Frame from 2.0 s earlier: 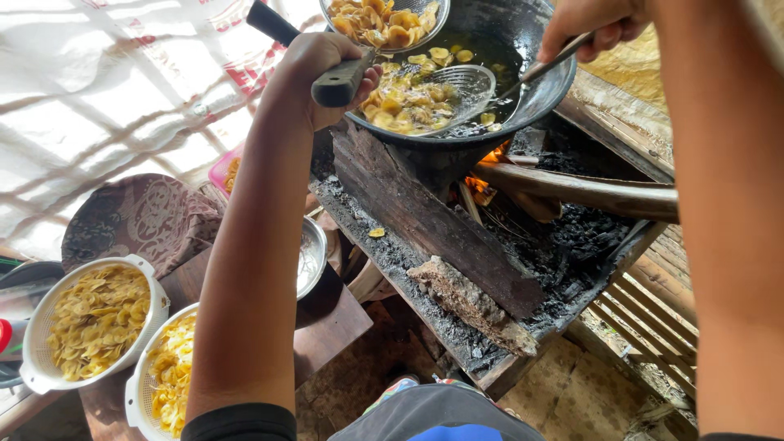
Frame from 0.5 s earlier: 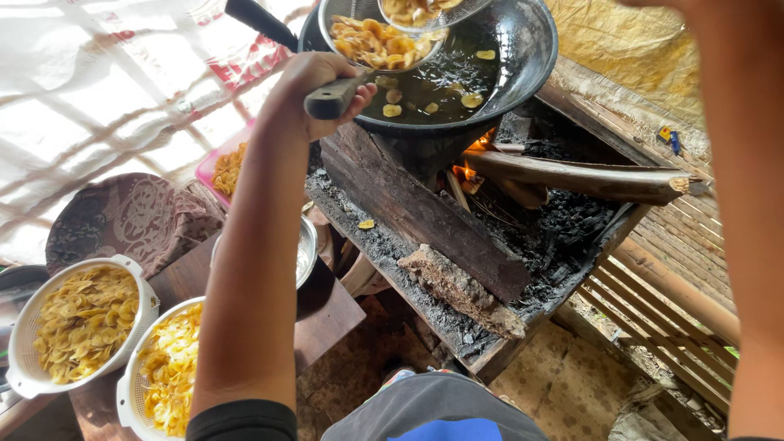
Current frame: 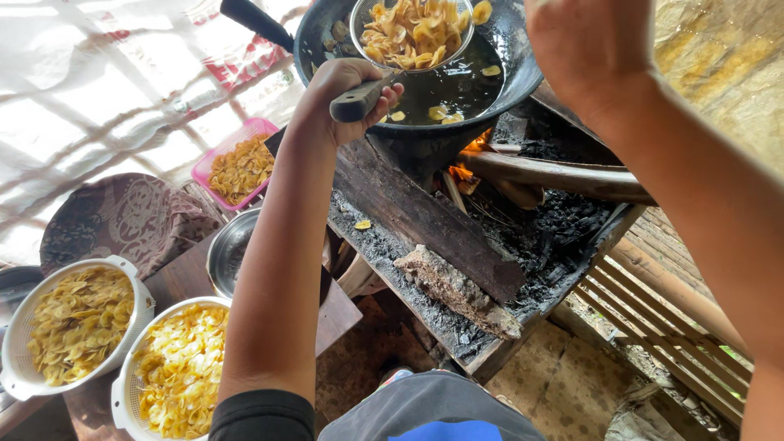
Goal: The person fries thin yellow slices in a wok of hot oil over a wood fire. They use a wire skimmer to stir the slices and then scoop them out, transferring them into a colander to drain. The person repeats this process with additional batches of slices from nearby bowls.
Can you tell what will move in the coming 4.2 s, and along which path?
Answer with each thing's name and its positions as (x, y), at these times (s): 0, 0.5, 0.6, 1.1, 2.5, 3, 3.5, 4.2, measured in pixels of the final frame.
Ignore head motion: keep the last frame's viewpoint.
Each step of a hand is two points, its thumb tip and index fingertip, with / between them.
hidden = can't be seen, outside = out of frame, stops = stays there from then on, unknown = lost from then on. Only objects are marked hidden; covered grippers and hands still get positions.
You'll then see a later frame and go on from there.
mesh strainer with dark handle: (408, 37) (390, 32) (383, 31) (374, 21) (384, 34) (396, 45) (362, 29) (324, 20)
wire skimmer with metal handle: hidden (506, 13) (496, 22) (417, 62) hidden hidden (480, 20) (390, 40)
batch of golden fried slices: (413, 33) (394, 29) (385, 28) (383, 15) (386, 34) (398, 43) (365, 24) hidden
left hand: (376, 72)/(386, 83) (352, 65)/(362, 73) (346, 55)/(358, 65) (345, 30)/(356, 41) (351, 74)/(362, 80) (363, 79)/(374, 88) (331, 49)/(344, 56) outside/(341, 10)
right hand: outside/(574, 17) (561, 22)/(566, 20) (549, 28)/(554, 23) (507, 76)/(511, 67) unknown

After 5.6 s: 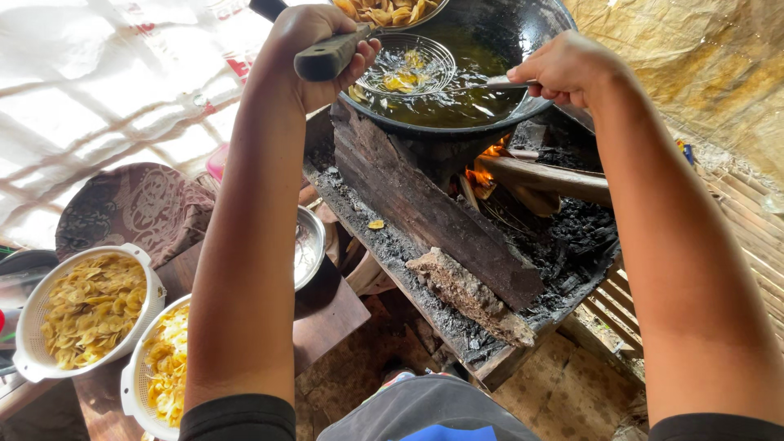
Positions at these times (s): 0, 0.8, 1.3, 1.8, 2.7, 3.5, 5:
mesh strainer with dark handle: (380, 16) (374, 32) (417, 50) (414, 41) (374, 10) (376, 18) (347, 33)
wire skimmer with metal handle: (408, 67) (509, 17) hidden hidden (401, 84) (424, 72) (497, 34)
batch of golden fried slices: (386, 11) (376, 28) (419, 46) (417, 38) (378, 5) (382, 12) (351, 27)
left hand: (345, 24)/(358, 38) (340, 56)/(350, 64) (381, 83)/(392, 91) (374, 73)/(383, 81) (330, 24)/(339, 33) (339, 23)/(354, 35) (305, 55)/(319, 66)
right hand: (512, 77)/(517, 86) (652, 18)/(663, 23) (603, 10)/outside outside/(653, 16) (510, 88)/(516, 101) (509, 78)/(521, 88) (643, 33)/(652, 54)

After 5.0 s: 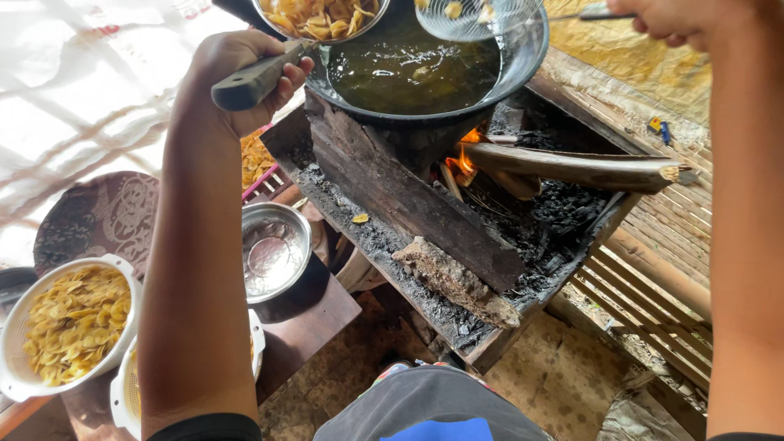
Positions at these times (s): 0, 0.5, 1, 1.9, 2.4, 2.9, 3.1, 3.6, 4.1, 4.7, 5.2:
mesh strainer with dark handle: (316, 22) (389, 25) (377, 18) (304, 11) (285, 13) (281, 11) (276, 13) outside outside outside (371, 20)
wire skimmer with metal handle: (472, 15) (484, 2) outside (375, 34) (375, 37) (367, 40) (375, 46) (375, 47) (380, 78) (477, 6) outside
batch of golden fried slices: (320, 16) (391, 21) (380, 14) (308, 4) (294, 7) (290, 4) (282, 7) outside outside outside (372, 16)
left hand: (274, 47)/(290, 59) (345, 63)/(357, 70) (329, 61)/(342, 71) (254, 40)/(278, 52) (240, 33)/(265, 42) (233, 35)/(260, 45) (231, 42)/(259, 53) (284, 8)/(303, 21) outside (281, 15)/(296, 25) (322, 73)/(332, 80)
right hand: (619, 4)/(629, 25) outside outside (463, 43)/(482, 59) (502, 36)/(509, 27) (497, 37)/(502, 24) (525, 35)/(527, 25) (506, 40)/(509, 34) (531, 70)/(532, 79) (650, 2)/(657, 17) outside

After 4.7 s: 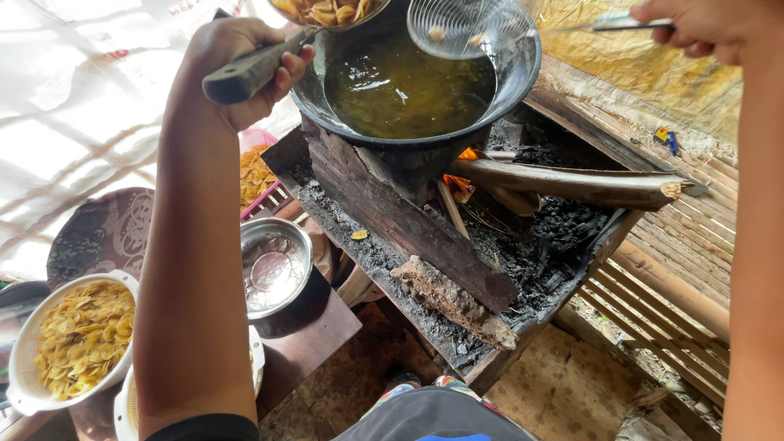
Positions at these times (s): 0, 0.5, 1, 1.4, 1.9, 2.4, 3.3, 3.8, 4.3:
mesh strainer with dark handle: (322, 16) (363, 40) (379, 46) (368, 45) (373, 46) (379, 47) (224, 99) (189, 252) (224, 274)
wire skimmer with metal handle: (468, 23) (551, 6) (533, 19) (533, 18) (537, 21) (549, 30) (452, 72) (201, 204) (269, 226)
batch of golden fried slices: (327, 11) (364, 37) (380, 44) (369, 41) (373, 43) (382, 43) (217, 97) (192, 250) (228, 274)
left hand: (273, 38)/(290, 47) (315, 91)/(326, 98) (330, 104)/(342, 106) (317, 101)/(333, 102) (324, 101)/(337, 103) (326, 98)/(342, 102) (137, 189)/(182, 163) (227, 320)/(221, 302) (284, 326)/(250, 317)
right hand: (638, 17)/(646, 32) (552, 18)/(567, 4) (545, 61)/(558, 25) (548, 71)/(567, 33) (549, 81)/(570, 38) (551, 92)/(554, 63) (506, 153)/(475, 114) (353, 295)/(338, 270) (357, 303)/(352, 284)

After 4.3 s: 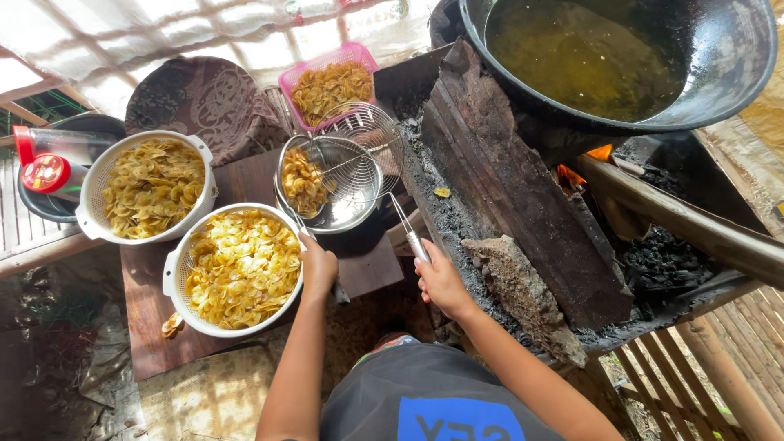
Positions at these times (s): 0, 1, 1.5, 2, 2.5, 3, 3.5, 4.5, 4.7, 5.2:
mesh strainer with dark handle: (303, 181) (306, 178) (305, 181) (312, 176) stops
wire skimmer with metal handle: (359, 152) (367, 145) (359, 155) (368, 155) (275, 182) (240, 225) (243, 227) (244, 232) (246, 234) (255, 241)
batch of golden fried slices: (301, 183) (348, 191) stops
batch of pale yellow slices: (241, 268) (241, 268) (241, 268) (241, 268) (241, 268) (242, 265) (240, 257) (234, 253) (229, 252) (227, 250)
left hand: (324, 253)/(295, 232) (334, 260)/(317, 243) (331, 252)/(335, 248) (342, 262)/(336, 258) (260, 274)/(226, 271) (237, 274)/(208, 293) (232, 267)/(211, 281) (228, 273)/(220, 300) (229, 267)/(220, 288) (235, 256)/(220, 268)
right hand: (415, 262)/(414, 241) (419, 266)/(424, 242) (412, 266)/(414, 245) (412, 257)/(405, 251) (367, 264)/(365, 236) (350, 271)/(322, 243) (349, 284)/(324, 251) (332, 276)/(332, 267) (330, 280)/(329, 269) (330, 288)/(327, 283)

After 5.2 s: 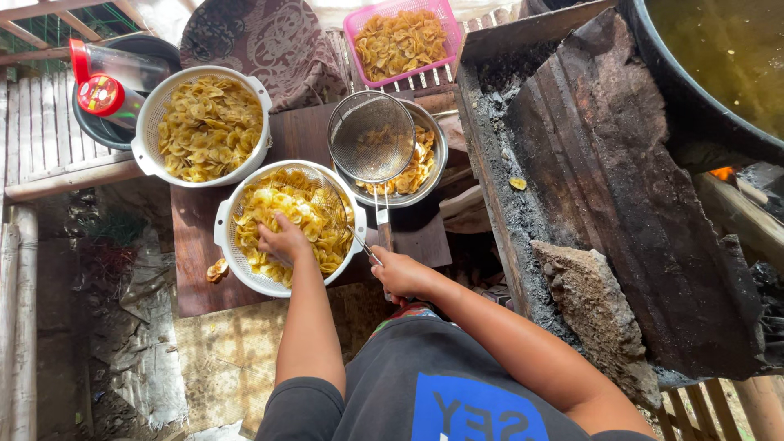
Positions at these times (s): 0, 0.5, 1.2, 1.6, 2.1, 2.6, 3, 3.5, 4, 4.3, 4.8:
batch of pale yellow slices: (295, 224) (294, 224) (297, 215) (300, 214) (296, 214) (300, 209) (304, 209) (298, 205) (299, 210) (298, 208) (298, 220)
left hand: (277, 215)/(261, 224) (295, 200)/(277, 198) (292, 220)/(266, 228) (306, 202)/(286, 193) (284, 216)/(260, 215) (265, 200)/(248, 192) (280, 196)/(268, 191) (265, 201)/(251, 192) (282, 213)/(270, 201) (255, 223)/(244, 217) (259, 224)/(248, 216)

